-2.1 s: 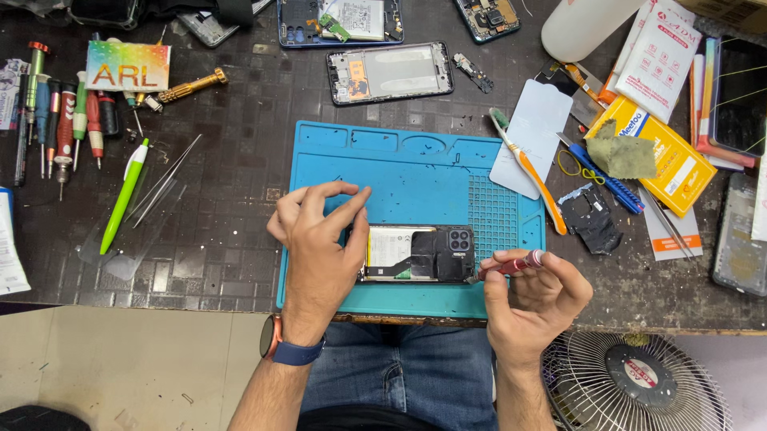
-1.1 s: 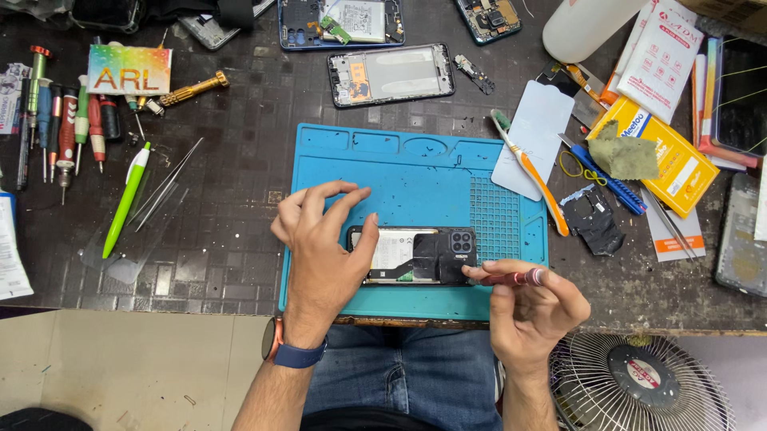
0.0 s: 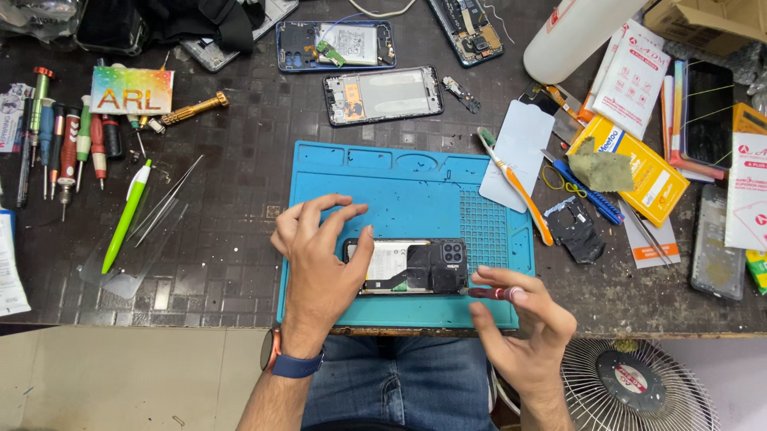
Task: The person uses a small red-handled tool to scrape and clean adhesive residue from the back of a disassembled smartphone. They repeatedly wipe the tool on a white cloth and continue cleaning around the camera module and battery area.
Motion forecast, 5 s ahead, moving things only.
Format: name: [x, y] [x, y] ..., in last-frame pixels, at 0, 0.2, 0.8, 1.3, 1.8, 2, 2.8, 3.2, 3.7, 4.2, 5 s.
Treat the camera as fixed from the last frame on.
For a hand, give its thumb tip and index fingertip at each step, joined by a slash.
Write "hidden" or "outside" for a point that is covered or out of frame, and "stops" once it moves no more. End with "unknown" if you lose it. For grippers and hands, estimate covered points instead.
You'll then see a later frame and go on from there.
small red precision screwdriver: [493, 292] [493, 293] [477, 309] [474, 313] [472, 317] [474, 312] [475, 311] [491, 312] [498, 312] [514, 283] [488, 260]
left hand: [371, 235]/[365, 214] [372, 237]/[366, 216] [366, 249]/[362, 223] [366, 246]/[360, 222] [365, 246]/[362, 222] [366, 246]/[362, 223] [364, 245]/[361, 223] [372, 244]/[367, 224] [375, 242]/[370, 221] [425, 294]/[417, 257] [382, 237]/[384, 221]
right hand: [474, 308]/[520, 294] [482, 304]/[525, 288] [481, 313]/[501, 303] [479, 300]/[465, 293] [469, 319]/[486, 305] [482, 315]/[483, 303] [474, 316]/[494, 306] [483, 315]/[524, 309] [481, 319]/[528, 315] [504, 287]/[566, 271] [480, 265]/[536, 251]

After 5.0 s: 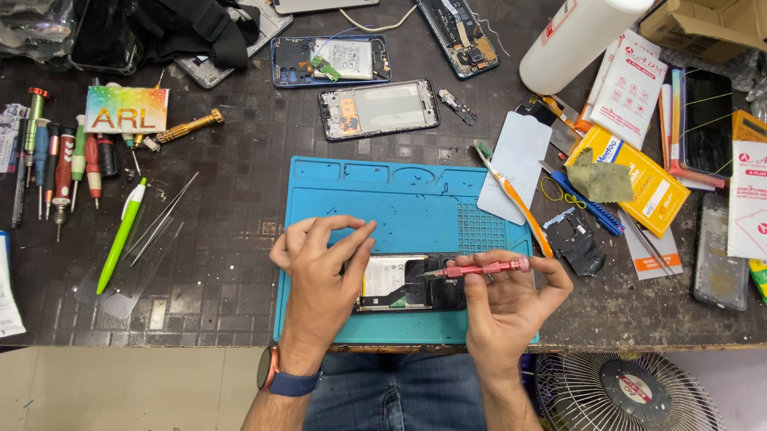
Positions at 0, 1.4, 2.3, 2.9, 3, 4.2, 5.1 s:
small red precision screwdriver: [479, 268] [385, 291] [361, 307] [362, 313] [357, 319] [360, 314] [362, 314]
left hand: [373, 247]/[375, 231] [304, 231]/[349, 229] [305, 231]/[350, 231] [302, 233]/[348, 234] [301, 234]/[347, 233] [292, 237]/[341, 232] [289, 237]/[340, 234]
right hand: [471, 273]/[526, 258] [376, 304]/[401, 279] [362, 319]/[363, 305] [362, 319]/[365, 309] [353, 330]/[360, 319] [348, 335]/[367, 316] [344, 335]/[368, 316]

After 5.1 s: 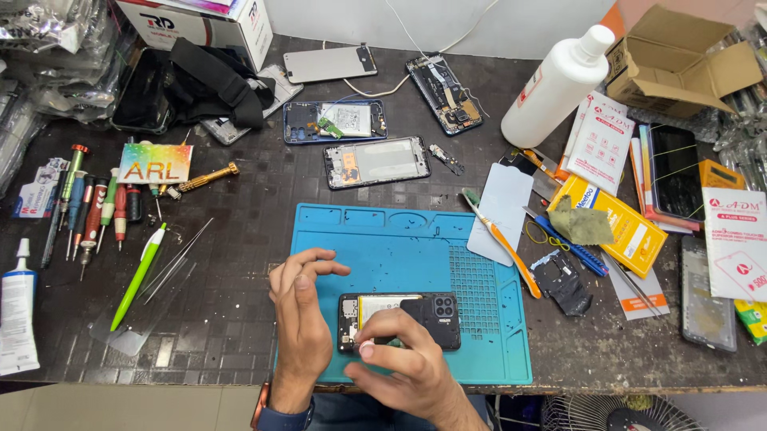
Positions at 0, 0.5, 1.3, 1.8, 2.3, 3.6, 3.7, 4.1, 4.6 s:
small red precision screwdriver: [364, 347] [365, 349] [367, 330] [433, 297] [435, 297] [370, 337] [368, 343] [354, 338] [356, 342]
left hand: [301, 275]/[345, 274] [308, 274]/[346, 275] [308, 271]/[347, 271] [366, 293]/[372, 278] [367, 281]/[369, 270] [336, 265]/[349, 259] [312, 269]/[340, 258] [276, 284]/[327, 259] [281, 283]/[326, 261]
right hand: [348, 369]/[370, 347] [362, 354]/[374, 341] [360, 355]/[371, 332] [423, 302]/[469, 272] [425, 300]/[469, 271] [364, 347]/[368, 330] [362, 349]/[366, 335] [349, 350]/[352, 334] [354, 352]/[356, 335]

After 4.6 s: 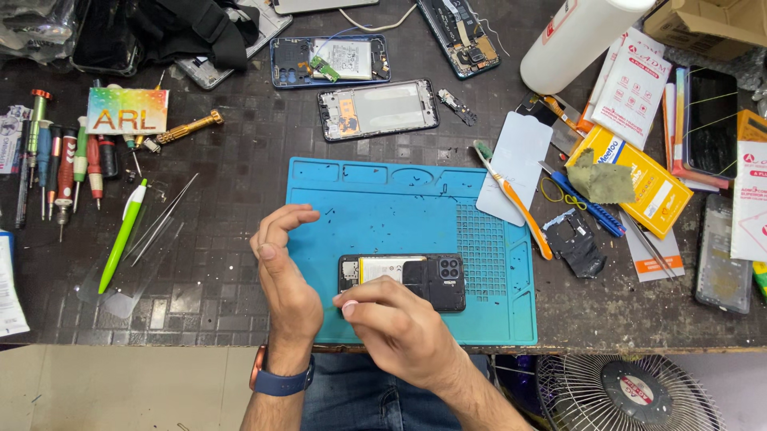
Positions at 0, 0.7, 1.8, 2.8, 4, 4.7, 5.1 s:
small red precision screwdriver: [350, 308] [346, 306] [354, 306] [347, 311] [438, 253] [372, 285] [362, 294]
left hand: [264, 246]/[317, 219] [268, 244]/[318, 222] [270, 242]/[320, 221] [270, 241]/[321, 223] [370, 252]/[367, 243] [357, 242]/[351, 233] [339, 231]/[335, 228]
right hand: [349, 316]/[350, 302] [346, 317]/[345, 300] [353, 318]/[359, 302] [338, 332]/[353, 313] [427, 256]/[484, 245] [367, 294]/[388, 274] [355, 303]/[364, 292]

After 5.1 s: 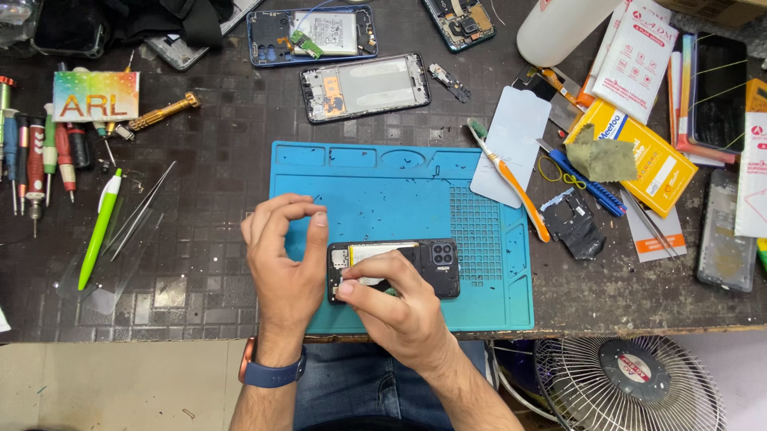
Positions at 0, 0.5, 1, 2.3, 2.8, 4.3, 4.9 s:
small red precision screwdriver: [348, 285] [349, 272] [355, 275] [345, 269] [356, 263] [371, 250] [367, 252]
left hand: [324, 218]/[320, 215] [291, 217]/[318, 214] [286, 219]/[316, 216] [287, 217]/[319, 216] [290, 219]/[320, 217] [314, 227]/[327, 225] [312, 224]/[327, 224]
right hand: [342, 294]/[348, 285] [342, 286]/[350, 266] [350, 284]/[363, 267] [344, 283]/[353, 260] [347, 278]/[363, 262] [359, 269]/[390, 225] [356, 272]/[383, 229]

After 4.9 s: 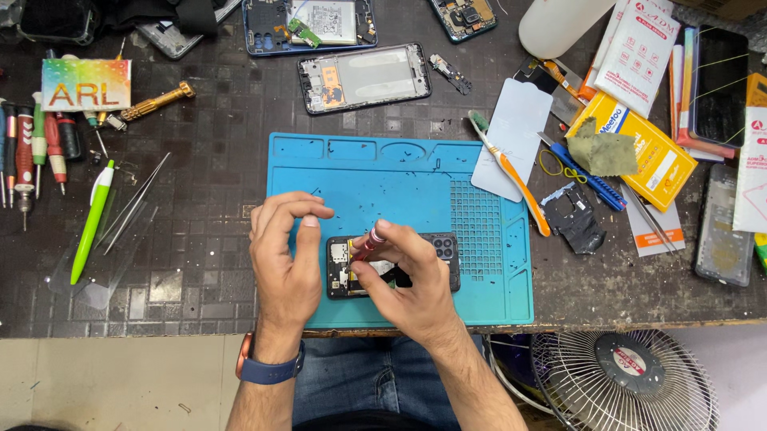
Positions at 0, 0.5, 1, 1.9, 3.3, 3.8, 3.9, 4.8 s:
small red precision screwdriver: [368, 244] [338, 269] hidden hidden [341, 262] [361, 255] [357, 259] hidden
left hand: [312, 216]/[327, 215] [309, 216]/[326, 215] [305, 214]/[321, 211] [293, 213]/[317, 212] [291, 215]/[319, 214] [290, 215]/[320, 215] [291, 214]/[319, 215] [265, 217]/[300, 215]
right hand: [357, 264]/[385, 220] [340, 286]/[333, 266] [331, 286]/[354, 259] [360, 269]/[362, 244] [347, 269]/[333, 228] [352, 271]/[363, 222] [346, 276]/[355, 229] [330, 300]/[286, 286]

